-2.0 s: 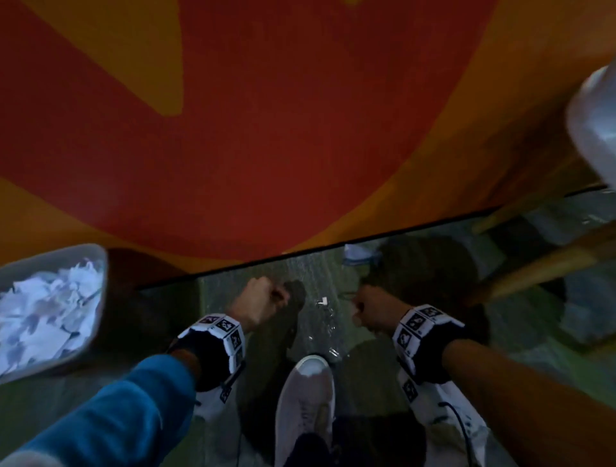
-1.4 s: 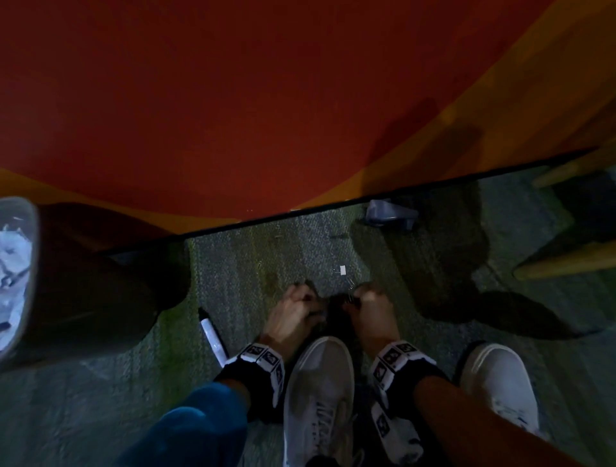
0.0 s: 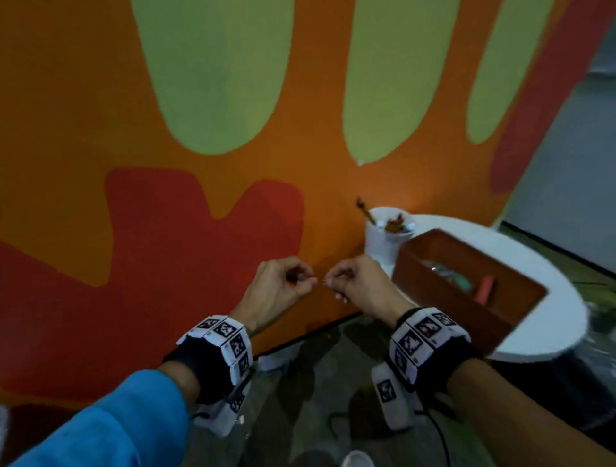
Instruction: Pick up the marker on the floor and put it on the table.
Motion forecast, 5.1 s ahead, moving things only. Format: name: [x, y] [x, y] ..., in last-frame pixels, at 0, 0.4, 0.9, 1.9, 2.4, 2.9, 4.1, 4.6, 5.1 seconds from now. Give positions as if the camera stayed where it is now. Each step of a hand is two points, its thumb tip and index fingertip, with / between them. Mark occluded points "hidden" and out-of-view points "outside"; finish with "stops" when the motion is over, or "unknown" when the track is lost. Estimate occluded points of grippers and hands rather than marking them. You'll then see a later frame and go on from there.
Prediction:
small white binder clip: [241, 420] [241, 420] [241, 420] [241, 420] [235, 420] [225, 424] [211, 419] [236, 350] [385, 249]
left hand: [316, 279]/[315, 279] [456, 242]/[456, 247] [388, 249]/[390, 253] [225, 423]/[230, 415] [235, 428]/[238, 419] [224, 431]/[226, 421] [207, 432]/[211, 418] [232, 352]/[236, 346] [384, 251]/[383, 250]
right hand: [330, 279]/[329, 285] [480, 245]/[474, 243] [431, 246]/[418, 242] [256, 440]/[252, 435] [248, 434]/[249, 438] [245, 445]/[245, 448] [246, 425]/[250, 431] [264, 345]/[261, 346] [429, 252]/[424, 250]

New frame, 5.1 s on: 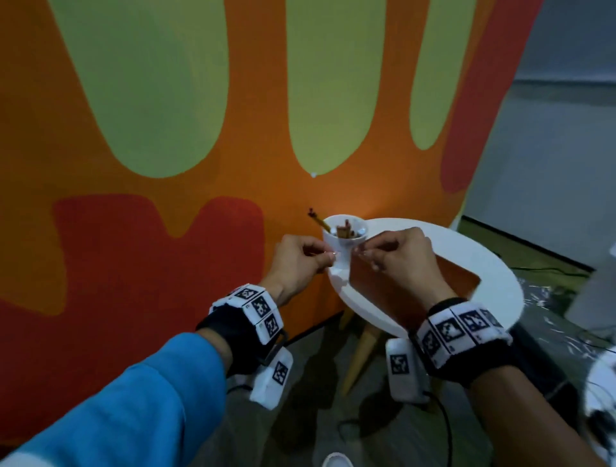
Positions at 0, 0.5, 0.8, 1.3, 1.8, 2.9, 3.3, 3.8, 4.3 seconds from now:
small black binder clip: hidden hidden hidden hidden hidden outside outside outside [213, 443]
left hand: [332, 256]/[331, 255] [348, 257]/[351, 254] [255, 303]/[257, 302] outside outside outside outside outside [211, 441]/[207, 434]
right hand: [372, 253]/[366, 253] [380, 248]/[373, 243] [267, 310]/[265, 305] outside outside outside outside [272, 463]/outside [252, 432]/[250, 439]

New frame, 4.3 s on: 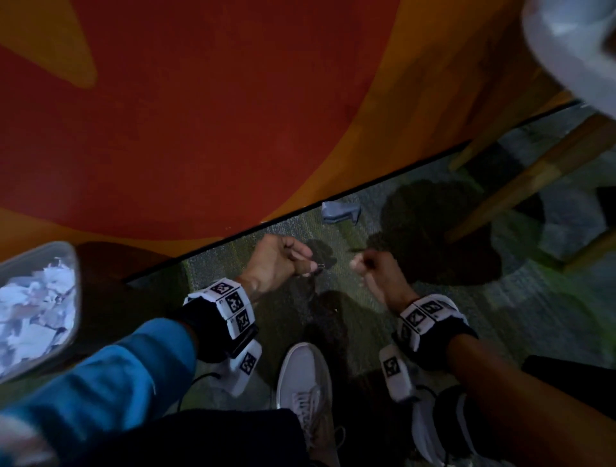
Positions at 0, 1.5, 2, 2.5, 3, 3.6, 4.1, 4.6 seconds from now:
white marker with black tip: [210, 332] [210, 332] [213, 334] [225, 277] [264, 250] [260, 204] outside outside
grey stapler: [340, 212] [340, 212] [340, 212] [340, 212] [331, 214] [352, 189] [546, 13] outside
left hand: [315, 268]/[308, 260] [239, 194]/[245, 202] [213, 329]/[209, 344] [228, 288]/[222, 290] [255, 260]/[267, 242] [265, 202]/[264, 206] outside unknown
right hand: [355, 265]/[355, 271] [333, 196]/[316, 215] [244, 321]/[246, 329] [283, 272]/[281, 281] [340, 227]/[343, 210] [355, 197]/[370, 196] [540, 16]/[582, 39] outside

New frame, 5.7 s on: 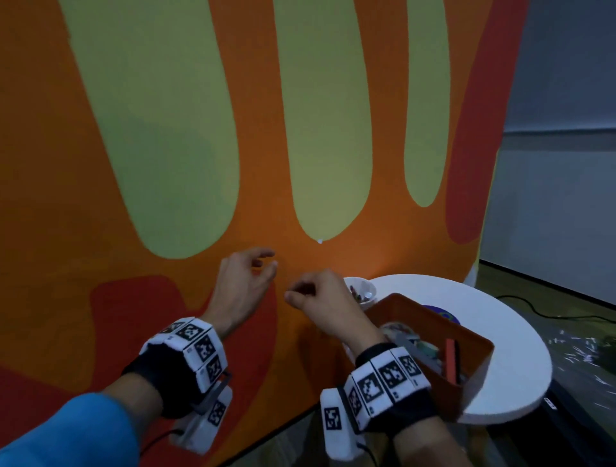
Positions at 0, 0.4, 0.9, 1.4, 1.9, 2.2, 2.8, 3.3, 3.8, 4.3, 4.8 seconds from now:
thin paper clip: hidden hidden hidden hidden hidden hidden outside outside outside outside [268, 388]
left hand: [275, 259]/[275, 251] [154, 291]/[158, 284] outside/[122, 454] [69, 465]/[71, 446] outside outside outside outside outside outside [226, 432]/[233, 414]
right hand: [285, 292]/[287, 299] [198, 327]/[204, 329] [190, 466]/[198, 455] [143, 442]/[156, 412] outside outside outside outside outside outside [279, 388]/[274, 388]

